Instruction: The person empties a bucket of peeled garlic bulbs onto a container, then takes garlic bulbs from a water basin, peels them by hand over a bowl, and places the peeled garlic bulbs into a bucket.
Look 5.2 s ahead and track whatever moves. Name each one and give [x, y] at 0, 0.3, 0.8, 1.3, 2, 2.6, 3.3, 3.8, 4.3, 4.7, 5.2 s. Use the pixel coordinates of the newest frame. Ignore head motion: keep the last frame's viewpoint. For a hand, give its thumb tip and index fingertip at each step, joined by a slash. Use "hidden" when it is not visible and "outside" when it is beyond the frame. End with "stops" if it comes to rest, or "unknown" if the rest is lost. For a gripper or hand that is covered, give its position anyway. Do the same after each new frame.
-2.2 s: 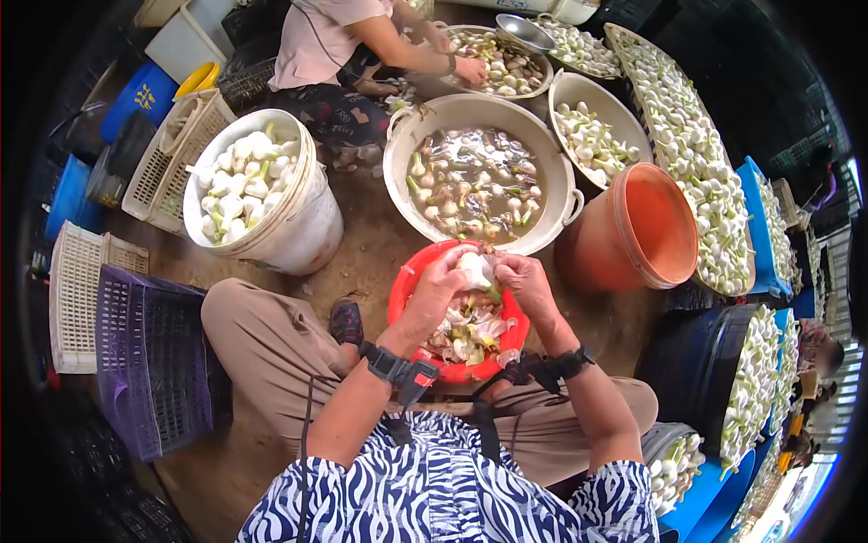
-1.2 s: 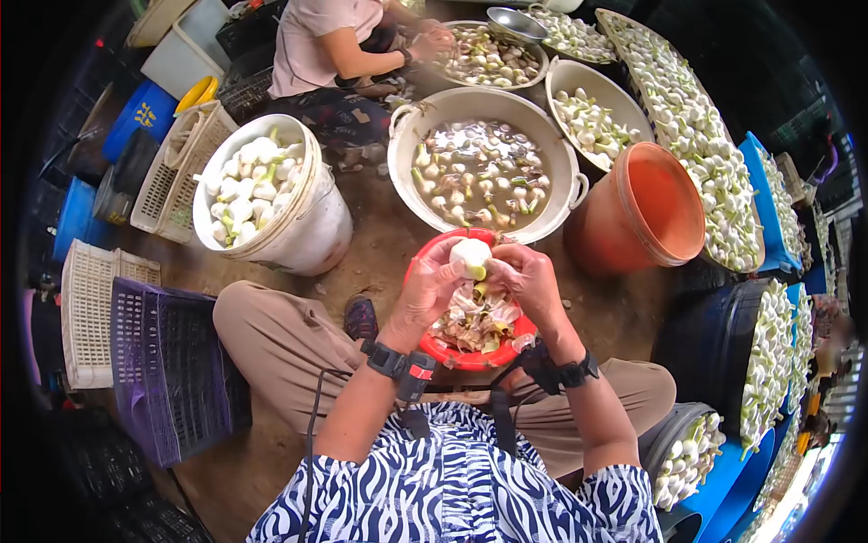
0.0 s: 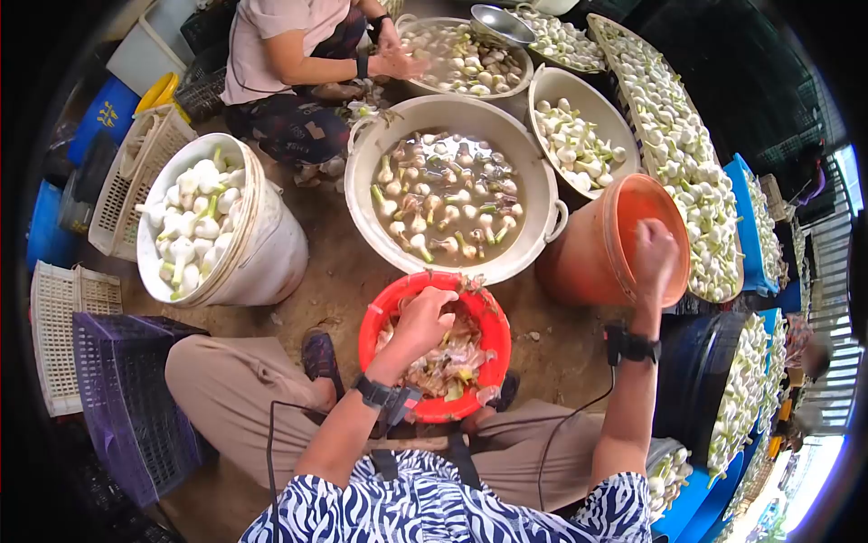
garlic bulb: hidden hidden [450, 240] [425, 313] [447, 346] [440, 333] [423, 312] [439, 343] [436, 344] [411, 321] [688, 270]
left hand: [447, 310]/[454, 293] [447, 262]/[451, 252] [441, 220]/[451, 221] [432, 305]/[437, 301] [449, 347]/[451, 321] [427, 348]/[433, 308] [394, 323]/[415, 297] [446, 371]/[446, 315] [450, 359]/[440, 312] [398, 317]/[432, 301] [548, 259]/[544, 232]
right hand: [637, 219]/[634, 219] [512, 177]/[512, 168] [461, 212]/[453, 222] [456, 335]/[460, 334] [470, 342]/[461, 334] [460, 340]/[463, 331] [442, 370]/[455, 361] [464, 343]/[463, 329] [463, 345]/[464, 339] [448, 355]/[449, 353] [497, 252]/[493, 248]

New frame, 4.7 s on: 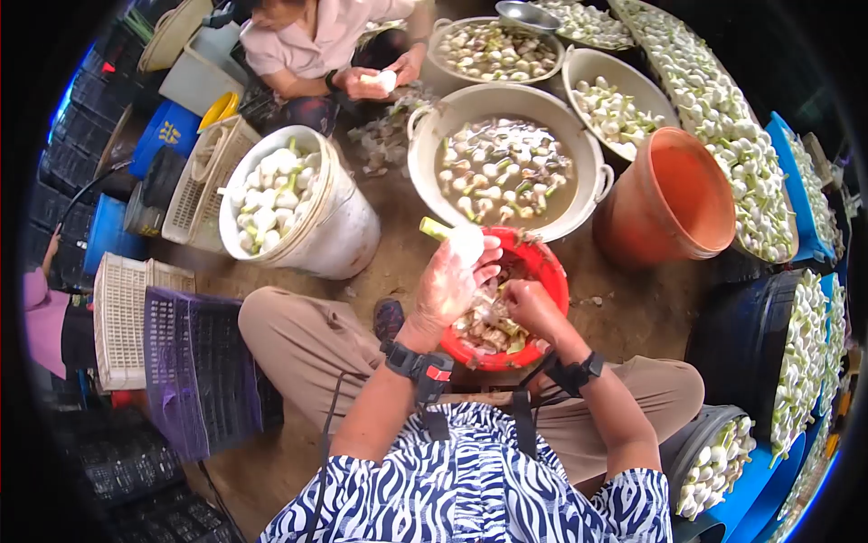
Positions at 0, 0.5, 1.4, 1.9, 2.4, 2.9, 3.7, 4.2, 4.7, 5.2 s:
garlic bulb: [464, 243] [711, 185] hidden hidden hidden hidden hidden hidden hidden hidden
garlic bulb: hidden hidden hidden [468, 245] [472, 260] [487, 270] [453, 271] [488, 276] [415, 227] hidden
left hand: [452, 236]/[481, 227] [582, 191]/[578, 172] [490, 209]/[490, 217] [477, 243]/[481, 248] [478, 258]/[479, 263] [472, 255]/[479, 261] [436, 263]/[452, 248] [480, 288]/[485, 249] [384, 215]/[414, 209] [401, 157]/[411, 152]
right hand: [505, 296]/[506, 295] [549, 209]/[545, 207] [489, 226]/[495, 228] [476, 264]/[481, 265] [483, 278]/[491, 280] [496, 264]/[495, 274] [521, 281]/[523, 276] [512, 266]/[510, 270] [508, 286]/[508, 290] [533, 202]/[538, 199]

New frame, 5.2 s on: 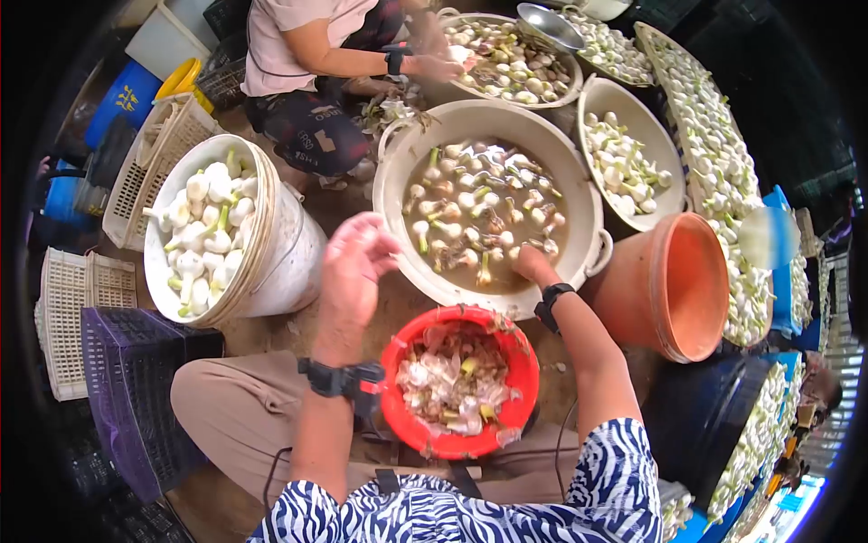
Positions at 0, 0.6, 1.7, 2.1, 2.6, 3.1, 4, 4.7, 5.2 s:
garlic bulb: hidden hidden [439, 409] [445, 416] [432, 386] [401, 374] [396, 366] hidden hidden
left hand: [365, 227]/[379, 215] [468, 300]/[461, 318] [421, 411]/[439, 387] [438, 420]/[449, 387] [400, 402]/[425, 366] [385, 364]/[415, 351] [375, 362]/[396, 329] [373, 223]/[382, 211] [478, 255]/[484, 256]
right hand: [513, 256]/[519, 252] [474, 319]/[481, 323] [510, 383]/[508, 371] [462, 423]/[467, 428] [461, 418]/[475, 398] [467, 415]/[466, 412] [459, 367]/[463, 368] [543, 226]/[538, 216] [474, 282]/[476, 258]

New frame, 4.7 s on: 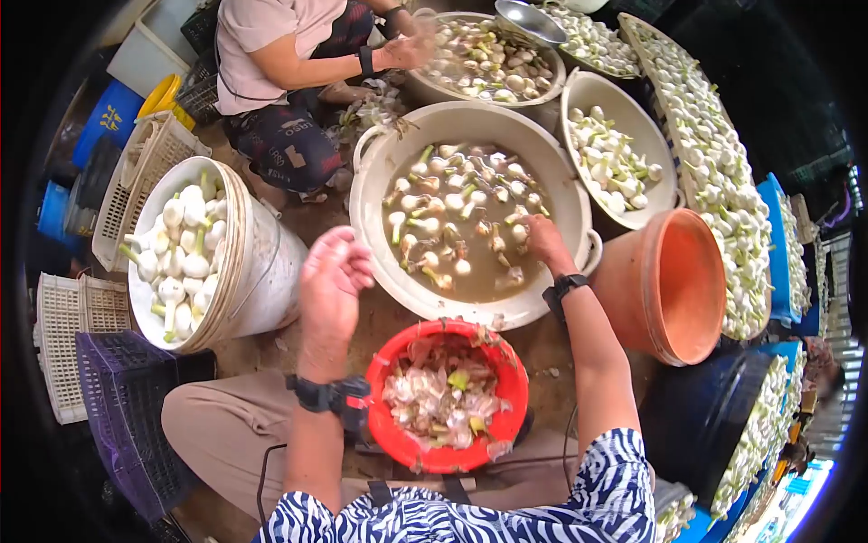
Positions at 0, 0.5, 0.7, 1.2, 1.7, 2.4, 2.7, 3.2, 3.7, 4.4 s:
garlic bulb: hidden hidden hidden hidden [426, 445] [439, 432] [449, 451] [477, 423] hidden hidden
left hand: [340, 243]/[350, 229] [455, 268]/[463, 268] [428, 323]/[438, 326] [401, 394]/[403, 392] [412, 453]/[430, 434] [427, 445]/[435, 405] [447, 478]/[455, 434] [487, 428]/[486, 393] [477, 385]/[471, 370] [441, 255]/[452, 262]
right hand: [528, 229]/[523, 219] [453, 297]/[455, 271] [443, 358]/[435, 336] [452, 360]/[458, 323] [448, 435]/[444, 428] [460, 437]/[460, 429] [479, 437]/[478, 438] [496, 433]/[503, 411] [576, 209]/[568, 198] [472, 279]/[476, 285]

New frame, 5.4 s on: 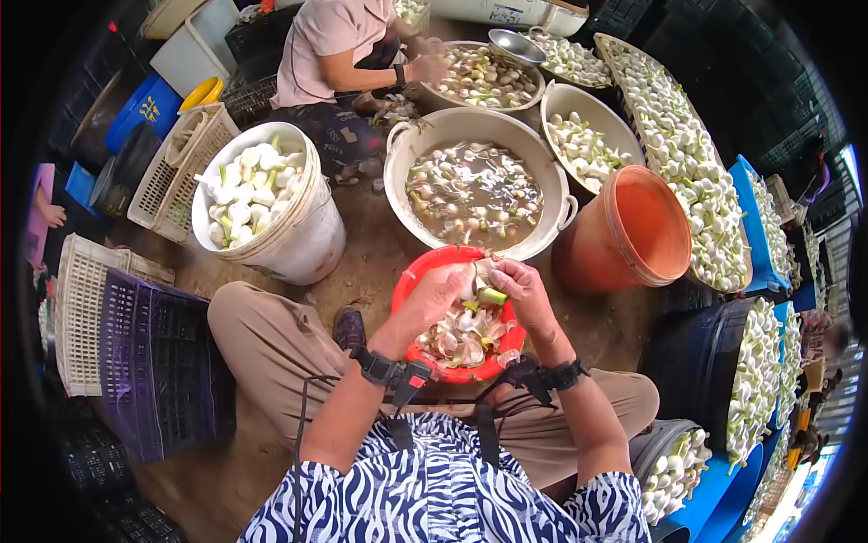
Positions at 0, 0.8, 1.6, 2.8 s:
left hand: [467, 266]/[479, 268] [458, 269]/[471, 257] [466, 284]/[472, 272] [451, 211]/[454, 210]
right hand: [492, 269]/[484, 272] [490, 273]/[488, 272] [498, 256]/[490, 254] [466, 189]/[466, 197]

